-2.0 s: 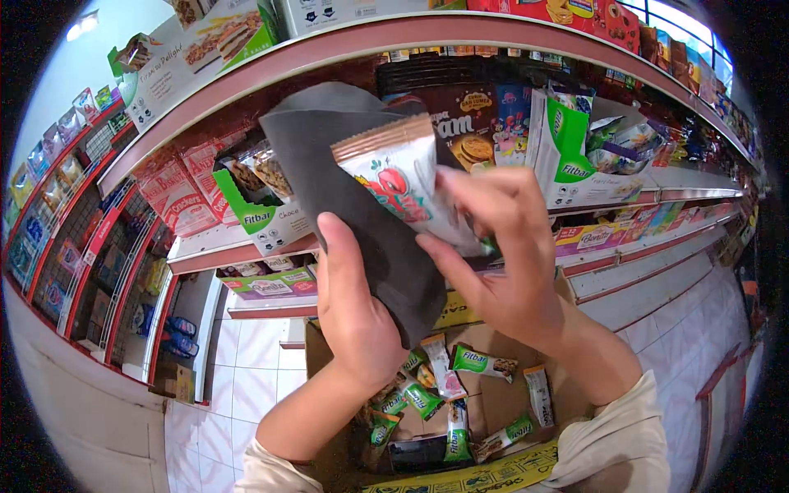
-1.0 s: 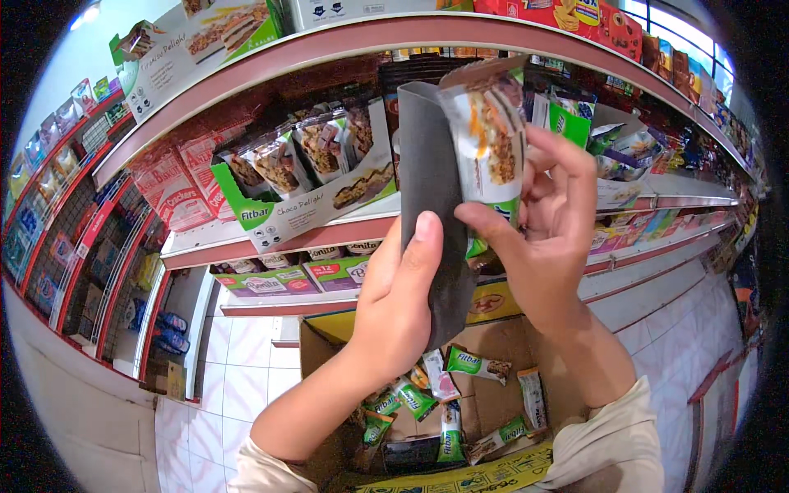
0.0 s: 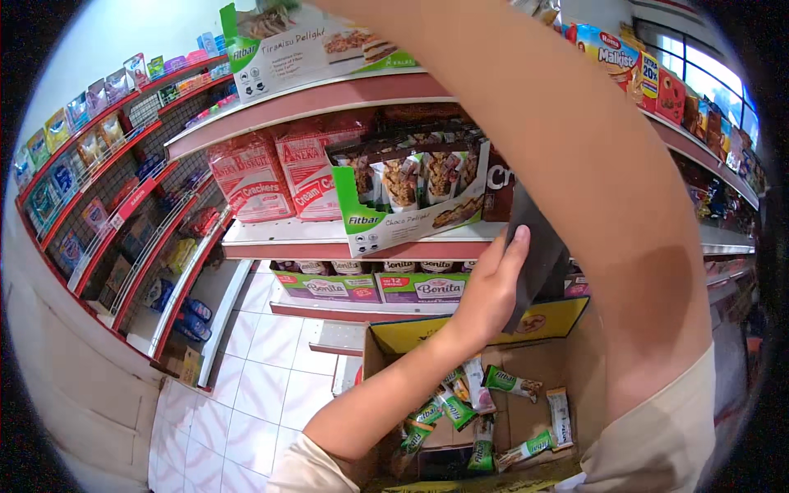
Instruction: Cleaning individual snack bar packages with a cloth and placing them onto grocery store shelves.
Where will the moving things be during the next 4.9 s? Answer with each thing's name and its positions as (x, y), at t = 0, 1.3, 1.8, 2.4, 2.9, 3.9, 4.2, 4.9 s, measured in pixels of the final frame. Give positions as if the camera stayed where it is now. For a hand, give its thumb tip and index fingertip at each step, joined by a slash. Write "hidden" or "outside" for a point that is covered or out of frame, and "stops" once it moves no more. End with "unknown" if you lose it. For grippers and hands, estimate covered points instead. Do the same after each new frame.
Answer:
dark gray cloth: (538, 253) (536, 261) (524, 239) (498, 239) (516, 228) (554, 208) (566, 220) (513, 230)
brown-edged tiramisu Fitbar bar: (524, 450) (492, 459) (506, 265) (522, 236) (542, 253) (558, 256) (592, 240) (546, 254)
left hand: (522, 230)/(533, 219) (526, 229)/(543, 236) (493, 210)/(546, 236) (466, 200)/(521, 200) (507, 213)/(534, 211) (543, 240)/(545, 220) (555, 257)/(556, 230) (506, 227)/(506, 197)
right hand: outside (524, 448)/(524, 441) (574, 247)/(575, 244) (542, 294)/(552, 292) (538, 269)/(553, 224) (546, 269)/(560, 225) (594, 239)/(599, 202) (545, 272)/(562, 228)

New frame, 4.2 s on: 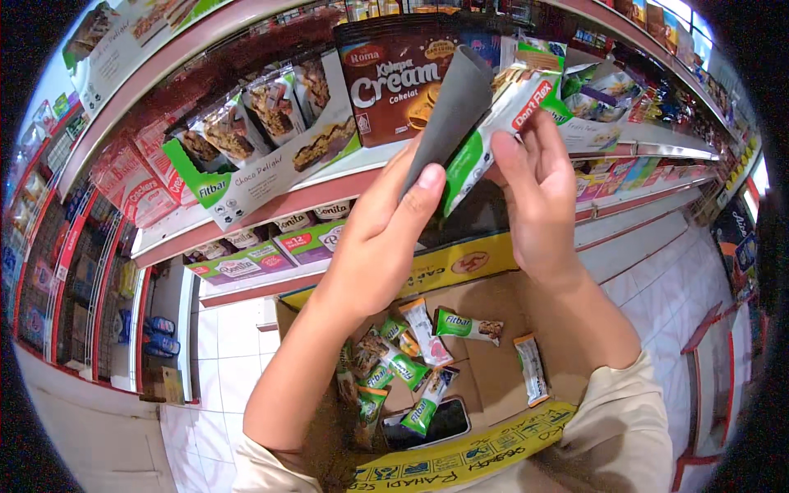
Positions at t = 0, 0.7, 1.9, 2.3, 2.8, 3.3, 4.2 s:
dark gray cloth: (451, 117) (374, 147) (458, 131) (488, 154) (430, 199) (469, 183) (467, 214)
brown-edged tiramisu Fitbar bar: (496, 136) (432, 167) hidden (522, 92) (524, 75) hidden hidden
left hand: (440, 169)/(446, 135) (349, 145)/(365, 111) (457, 193)/(447, 107) (475, 218)/(497, 157) (390, 156)/(429, 114) (439, 152)/(471, 155) (446, 174)/(463, 185)
right hand: (500, 135)/(503, 89) (442, 191)/(455, 131) (455, 165)/(482, 99) (517, 124)/(550, 82) (594, 31)/outside unknown

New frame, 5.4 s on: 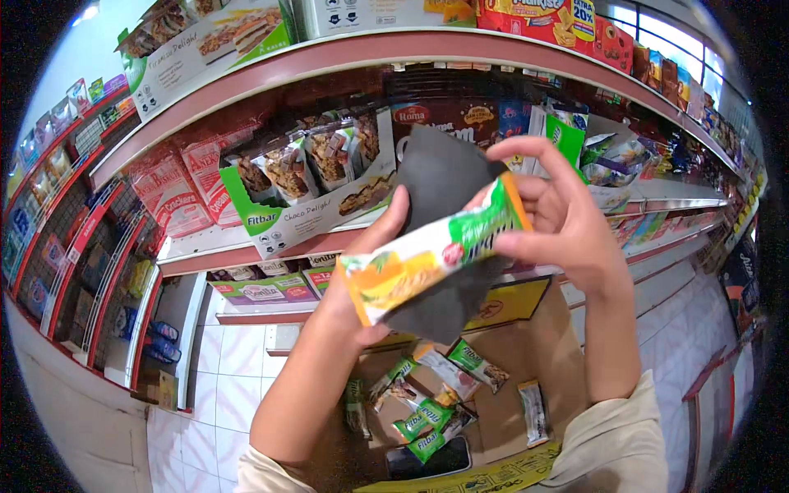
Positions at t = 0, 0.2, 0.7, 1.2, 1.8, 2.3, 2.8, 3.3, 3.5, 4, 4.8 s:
dark gray cloth: (441, 210) (444, 237) (465, 207) (391, 181) (452, 216) (390, 210) (446, 210) (430, 204) (398, 193) (469, 221) (484, 236)
orange-edged cheese Fitbar bar: (434, 250) (468, 205) (500, 215) (447, 209) (493, 171) (438, 206) (496, 179) (473, 186) (457, 211) (492, 174) (515, 175)
left hand: (389, 193)/(455, 208) (388, 183)/(460, 192) (454, 220)/(467, 201) (409, 221)/(422, 185) (455, 234)/(470, 198) (354, 208)/(413, 180) (439, 219)/(460, 201) (425, 219)/(445, 189) (387, 210)/(415, 178) (466, 233)/(469, 191) (494, 248)/(487, 201)
right hand: (498, 255)/(489, 157) (524, 197)/(523, 131) (528, 189)/(528, 157) (463, 249)/(463, 172) (488, 216)/(514, 143) (450, 263)/(451, 191) (483, 232)/(511, 156) (478, 232)/(513, 143) (461, 250)/(486, 165) (512, 206)/(501, 152) (513, 214)/(567, 135)

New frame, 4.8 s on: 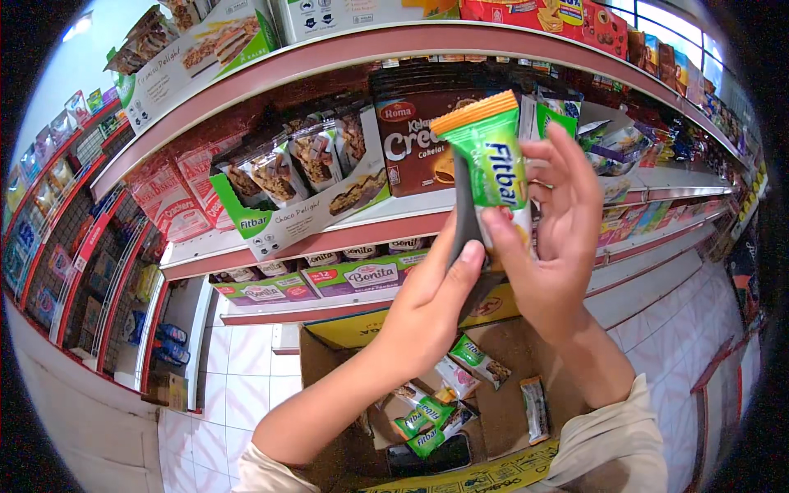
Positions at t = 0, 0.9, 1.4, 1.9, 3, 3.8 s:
dark gray cloth: (470, 234) (363, 190) (388, 211) (392, 209) (423, 210) (447, 247)
orange-edged cheese Fitbar bar: (493, 173) (402, 238) outside hidden hidden hidden
left hand: (477, 247)/(473, 198) (302, 209)/(316, 164) (321, 201)/(341, 165) (330, 204)/(358, 164) (369, 191)/(399, 163) (410, 238)/(422, 215)
right hand: (499, 211)/(550, 126) (440, 274)/(384, 254) outside unknown

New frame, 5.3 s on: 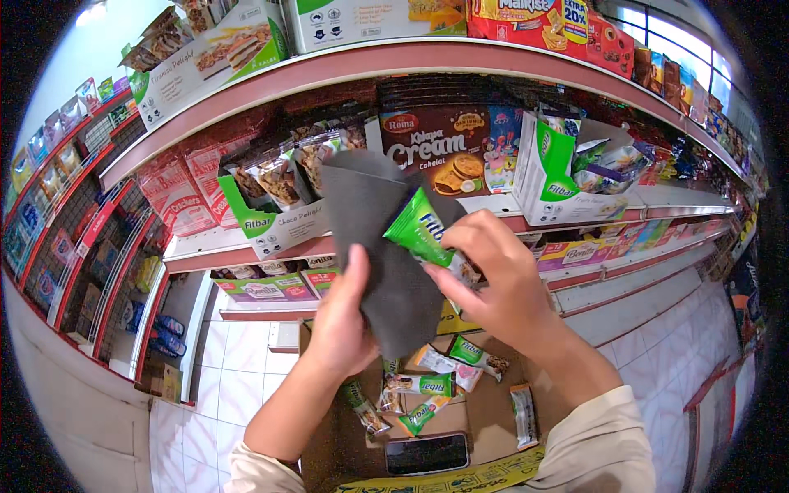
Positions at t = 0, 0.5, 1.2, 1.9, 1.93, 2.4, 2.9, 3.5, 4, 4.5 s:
dark gray cloth: (385, 253) (414, 287) (369, 248) (420, 280) (423, 284) (384, 285) (411, 315) (439, 305) (363, 278) (368, 283)
purple-edged fruit Fitbar bar: (434, 240) (424, 235) (473, 211) (478, 218) (466, 220) (409, 250) (423, 238) (437, 216) (430, 228) (419, 235)
left hand: (343, 245)/(398, 237) (380, 262)/(427, 260) (314, 249)/(364, 229) (383, 264)/(428, 266) (387, 266)/(434, 270) (319, 253)/(393, 233) (358, 269)/(426, 259) (402, 289)/(452, 295) (308, 284)/(385, 253) (324, 278)/(392, 254)
right hand: (440, 267)/(449, 241) (441, 269)/(445, 231) (480, 248)/(483, 187) (460, 248)/(488, 193) (457, 247)/(482, 190) (432, 277)/(408, 210) (450, 270)/(426, 219) (456, 260)/(461, 197) (455, 271)/(437, 225) (441, 277)/(419, 232)

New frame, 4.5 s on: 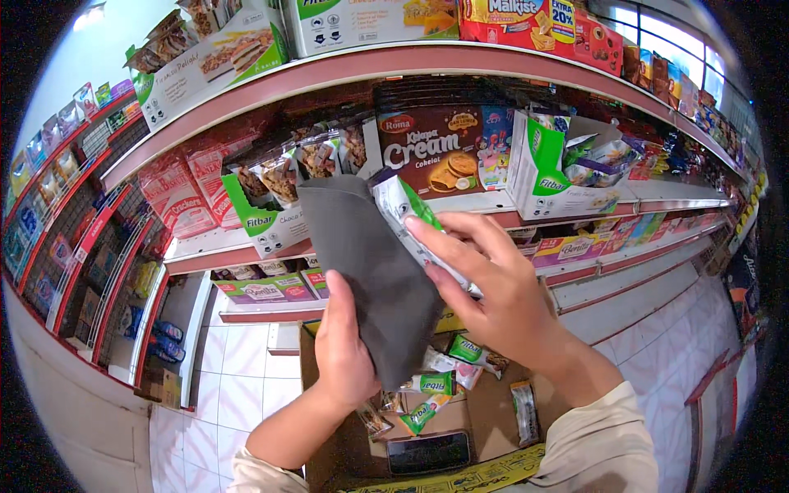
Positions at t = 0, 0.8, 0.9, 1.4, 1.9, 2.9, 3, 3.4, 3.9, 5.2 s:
dark gray cloth: (370, 277) (385, 281) (385, 280) (393, 272) (391, 271) (404, 279) (400, 280) (428, 291) (519, 291) (500, 280)
purple-edged fruit Fitbar bar: (419, 228) (420, 249) (420, 245) (613, 161) (662, 130) (602, 133) (603, 133) (602, 124) (605, 144) (618, 151)
left hand: (327, 273)/(393, 249) (349, 273)/(412, 261) (354, 274)/(414, 266) (332, 275)/(388, 254) (330, 273)/(384, 251) (339, 271)/(380, 250) (337, 271)/(376, 253) (382, 287)/(399, 282) (517, 292)/(539, 261) (519, 244)/(547, 216)
right hand: (440, 271)/(419, 226) (440, 300)/(458, 185) (439, 299)/(456, 194) (634, 181)/(623, 140) (676, 148)/(672, 123) (601, 161)/(620, 122) (599, 162)/(620, 125) (588, 144)/(596, 116) (593, 148)/(589, 117) (637, 145)/(637, 116)

